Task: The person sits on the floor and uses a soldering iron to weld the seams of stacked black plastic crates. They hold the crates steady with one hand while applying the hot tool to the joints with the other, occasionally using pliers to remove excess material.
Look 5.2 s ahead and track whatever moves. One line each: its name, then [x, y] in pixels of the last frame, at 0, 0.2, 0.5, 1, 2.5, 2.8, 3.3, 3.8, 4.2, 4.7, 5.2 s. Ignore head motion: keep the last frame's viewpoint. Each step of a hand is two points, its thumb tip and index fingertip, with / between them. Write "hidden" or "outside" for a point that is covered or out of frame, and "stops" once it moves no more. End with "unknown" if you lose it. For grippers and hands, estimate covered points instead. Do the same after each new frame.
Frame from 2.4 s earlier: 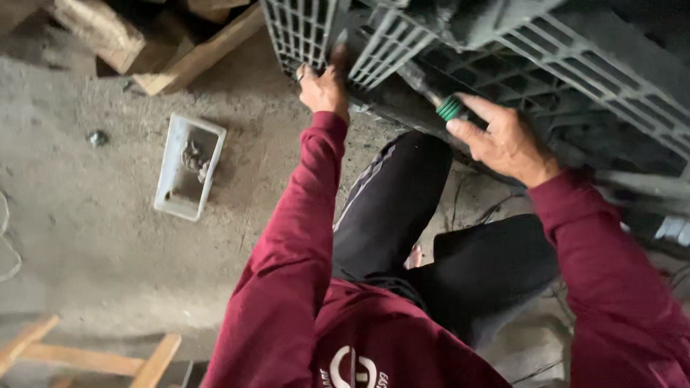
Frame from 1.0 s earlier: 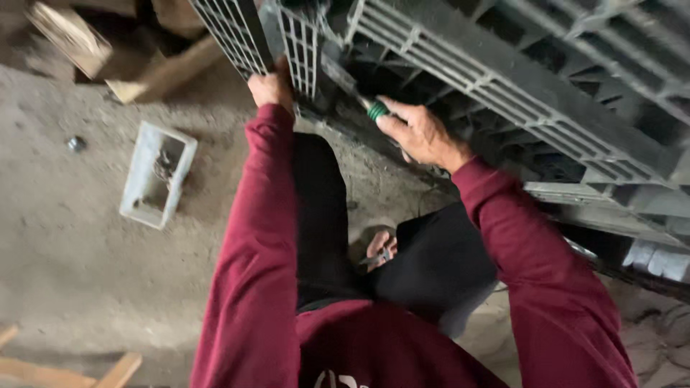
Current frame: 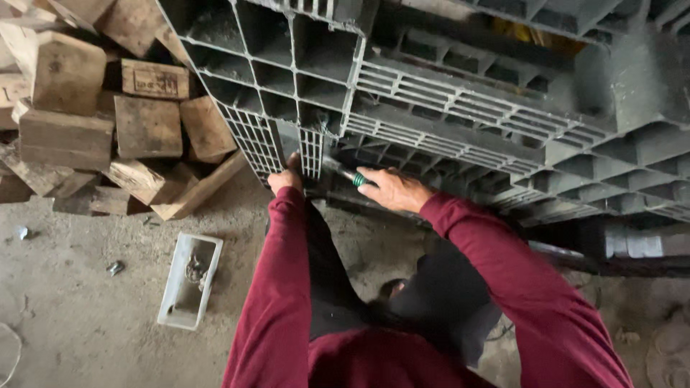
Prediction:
green-handled soldering iron: [358, 180] [358, 177] [359, 176] [363, 166] [362, 161] [360, 158] [360, 162] [358, 163] [359, 161] stops
left hand: [295, 153]/[285, 166] [296, 154]/[285, 167] [296, 155]/[287, 162] [291, 149]/[289, 155] [271, 164]/[271, 161] stops
right hand: [362, 187]/[360, 167] [364, 186]/[361, 166] [366, 184]/[363, 162] [367, 170]/[362, 160] [361, 171]/[354, 149] [365, 164]/[357, 156] [362, 169]/[358, 155] stops

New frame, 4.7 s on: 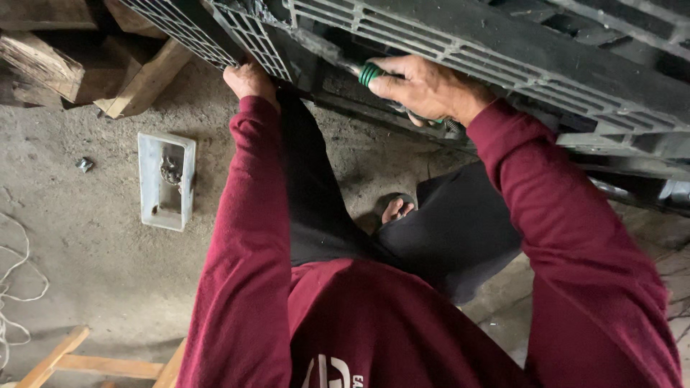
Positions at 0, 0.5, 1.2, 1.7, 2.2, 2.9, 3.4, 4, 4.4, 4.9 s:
left hand: [246, 51]/[250, 51] [248, 50]/[251, 53] [253, 51]/[252, 53] [254, 56]/[251, 56] [256, 53]/[255, 49] [262, 52]/[255, 49] stops

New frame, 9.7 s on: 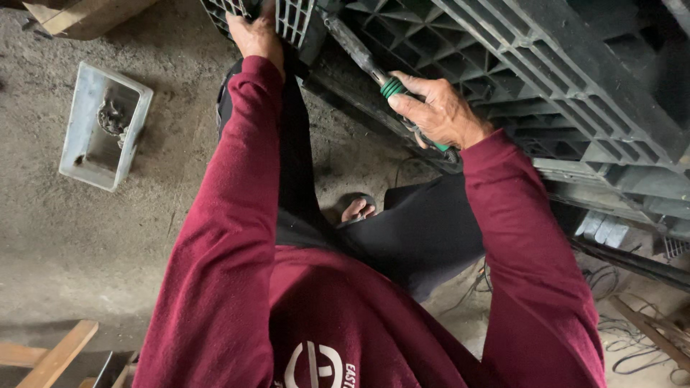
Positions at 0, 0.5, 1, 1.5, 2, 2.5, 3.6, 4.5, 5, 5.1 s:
left hand: [268, 11]/outside [266, 8]/outside [269, 2]/outside outside [262, 2]/outside [235, 0]/outside outside [259, 3]/outside outside outside
right hand: [390, 101]/[386, 73] [392, 101]/[387, 73] [396, 98]/[392, 71] [406, 89]/[397, 69] [400, 98]/[395, 71] [397, 102]/[391, 74] [393, 101]/[387, 75] [399, 98]/[393, 71] stops

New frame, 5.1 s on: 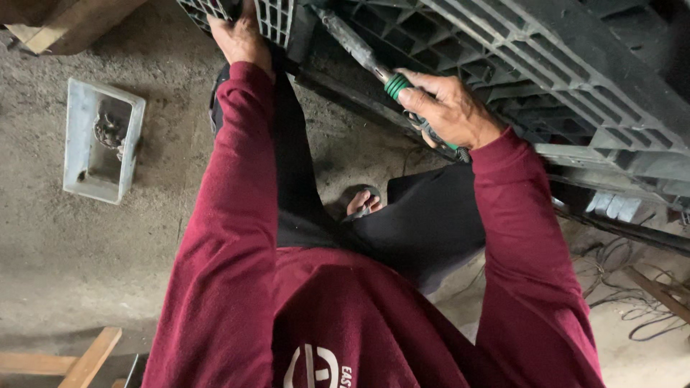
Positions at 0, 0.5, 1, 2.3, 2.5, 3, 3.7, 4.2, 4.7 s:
green-handled soldering iron: [397, 86] [397, 91] [400, 94] [398, 93] [398, 94] [399, 91] [397, 90] [391, 94] [386, 75]
left hand: [247, 0]/outside [253, 5]/outside [256, 9]/outside [250, 1]/outside [250, 3]/outside [252, 6]/outside [247, 2]/outside outside outside
right hand: [402, 98]/[395, 71] [398, 106]/[390, 79] [400, 108]/[392, 79] [399, 111]/[394, 73] [400, 114]/[395, 72] [403, 102]/[397, 72] [400, 102]/[395, 74] [394, 105]/[394, 74] [388, 100]/[391, 59]

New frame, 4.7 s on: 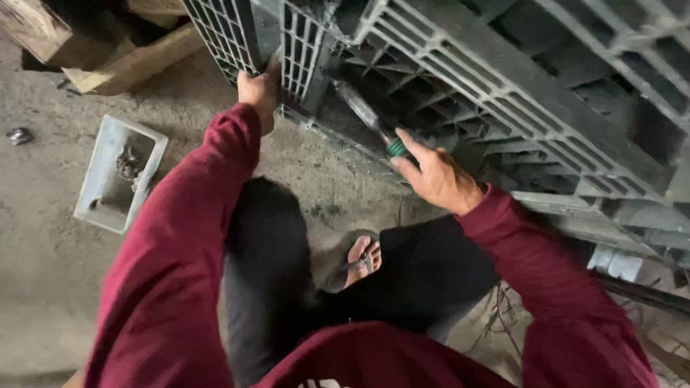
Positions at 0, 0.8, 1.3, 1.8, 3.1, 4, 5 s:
green-handled soldering iron: [397, 148] [398, 143] [372, 120] [361, 114] [352, 105] [351, 105] [351, 112]
small metal blade tool: [274, 63] [283, 60] [228, 101] [255, 74] [264, 72] stops
left hand: [277, 65]/[268, 65] [274, 74]/[274, 85] [254, 90]/[228, 81] [260, 96]/[259, 72] [262, 91]/[261, 70] [276, 93]/[267, 76] [263, 97]/[262, 71]
right hand: [398, 168]/[400, 135] [395, 159]/[402, 128] [375, 138]/[376, 104] [363, 130]/[362, 96] [342, 117]/[362, 95] [344, 117]/[362, 91] [352, 126]/[354, 97]

